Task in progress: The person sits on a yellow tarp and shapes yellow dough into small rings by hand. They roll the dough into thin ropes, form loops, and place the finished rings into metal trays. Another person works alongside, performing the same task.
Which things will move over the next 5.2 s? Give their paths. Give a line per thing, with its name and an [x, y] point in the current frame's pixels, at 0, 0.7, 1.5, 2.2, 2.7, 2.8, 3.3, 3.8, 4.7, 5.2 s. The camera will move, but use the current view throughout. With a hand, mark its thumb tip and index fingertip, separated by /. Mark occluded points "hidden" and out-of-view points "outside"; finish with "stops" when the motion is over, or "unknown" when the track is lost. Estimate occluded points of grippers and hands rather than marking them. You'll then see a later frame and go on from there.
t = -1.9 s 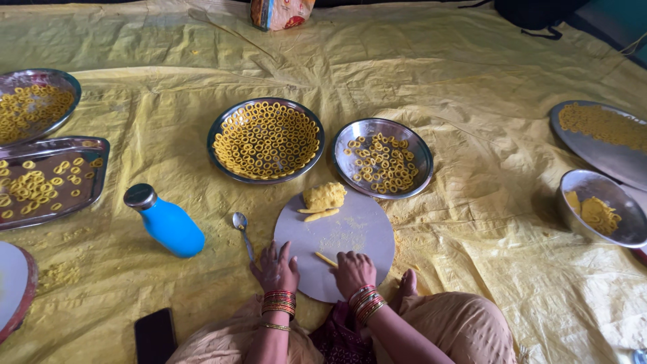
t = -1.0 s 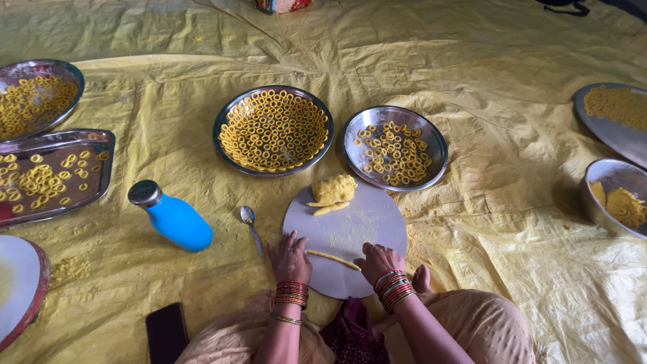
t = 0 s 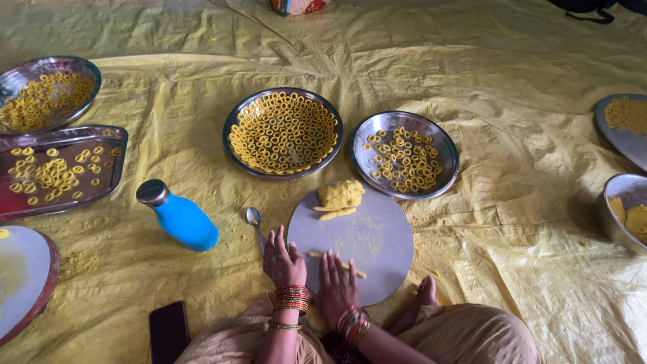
thin yellow dough rope: [339, 264] [338, 254] [340, 257] [333, 266] [336, 266] [337, 265] [345, 259] [349, 254] [348, 257] [342, 260]
left hand: [293, 239]/[277, 219] [286, 241]/[270, 224] [291, 248]/[277, 230] [293, 251]/[281, 235] stops
right hand: [309, 291]/[327, 252] [317, 279]/[347, 244] [317, 281]/[347, 245] [309, 299]/[337, 259] [323, 308]/[354, 269] [324, 299]/[356, 262] [331, 290]/[365, 254] [335, 286]/[373, 254] [331, 296]/[369, 261] [328, 303]/[361, 264]

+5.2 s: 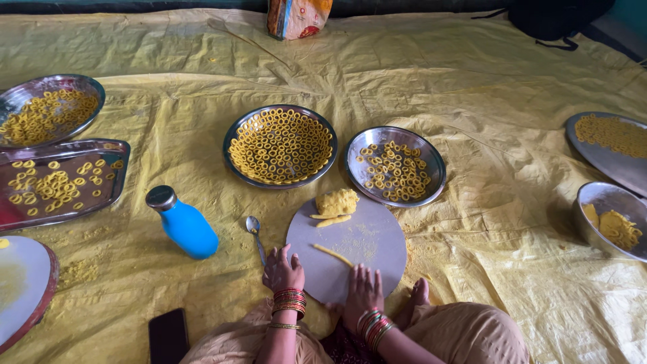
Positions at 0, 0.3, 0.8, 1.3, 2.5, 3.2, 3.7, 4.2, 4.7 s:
thin yellow dough rope: [342, 258] [346, 250] [343, 254] [344, 245] [348, 244] [340, 250] [336, 260] [330, 271] [357, 272]
right hand: [330, 298]/[359, 261] [331, 286]/[364, 254] [326, 291]/[357, 256] [327, 279]/[354, 245] [328, 274]/[358, 243] [323, 288]/[350, 251] [314, 310]/[334, 272] [360, 284]/[360, 280] [389, 272]/[392, 273]

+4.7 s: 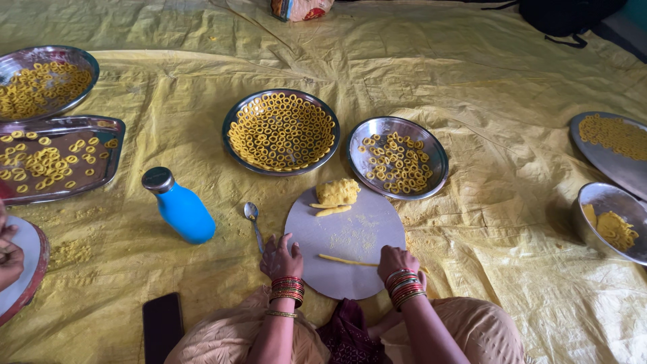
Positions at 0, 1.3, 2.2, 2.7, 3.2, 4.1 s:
thin yellow dough rope: [354, 263] [347, 259] [335, 272] [340, 271] [346, 269] [330, 302]
left hand: [298, 237]/[288, 224] [294, 233]/[285, 220] [277, 262]/[263, 247] [290, 271]/[278, 247] [46, 272]/[33, 221] outside
right hand: [386, 264]/[388, 266] [303, 283]/[317, 245] [299, 291]/[310, 251] [304, 293]/[316, 252] [316, 281]/[329, 239] [321, 291]/[344, 256]

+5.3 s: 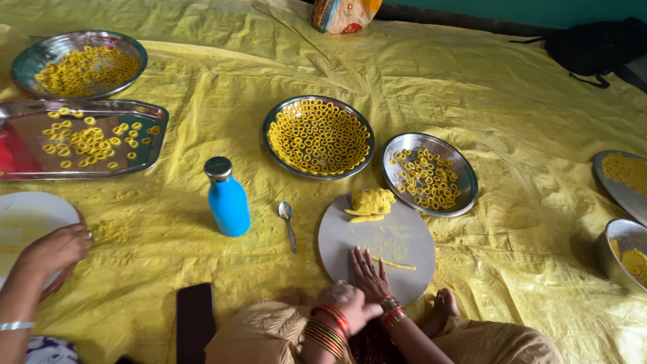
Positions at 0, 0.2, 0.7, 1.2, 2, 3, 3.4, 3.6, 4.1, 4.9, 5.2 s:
thin yellow dough rope: [384, 262] [387, 247] [382, 241] [376, 246] [385, 237] [382, 255] [385, 250] [384, 253] [384, 251] [392, 250] [387, 256]
left hand: [364, 296]/[348, 281] [350, 256]/[338, 259] [327, 226]/[322, 218] [327, 224]/[322, 216] [334, 225]/[328, 218] [325, 224]/[321, 216] [323, 225]/[320, 216] [324, 224]/[320, 215] [328, 226]/[324, 219] [338, 233]/[334, 224] [335, 231]/[332, 222]
right hand: [339, 282]/[350, 242] [341, 252]/[357, 217] [341, 247]/[355, 215] [332, 261]/[351, 227] [342, 232]/[368, 207] [337, 273]/[362, 240] [336, 247]/[360, 221] [334, 257]/[359, 229] [335, 248]/[357, 219] [352, 260]/[377, 227] [350, 277]/[370, 241]

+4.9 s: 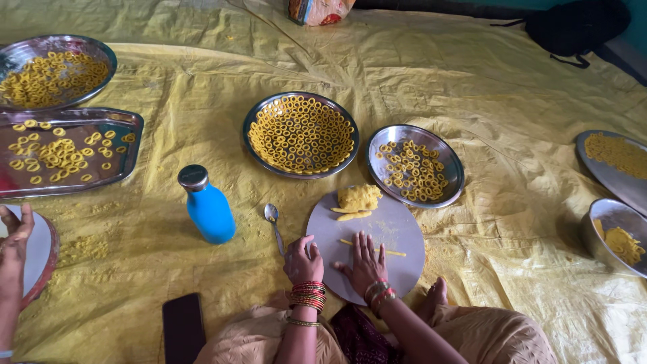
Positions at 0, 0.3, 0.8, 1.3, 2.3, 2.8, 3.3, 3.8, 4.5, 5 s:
thin yellow dough rope: [372, 249] [367, 255] [362, 261] [364, 251] [361, 253] [360, 259] [362, 259] [361, 249] stops
right hand: [332, 262]/[356, 226] [331, 279]/[350, 240] [328, 291]/[346, 255] [322, 257]/[344, 226] [322, 268]/[339, 233] [321, 283]/[339, 248] [321, 279]/[341, 246] [317, 261]/[329, 226] [319, 260]/[337, 226] [319, 251]/[339, 217]

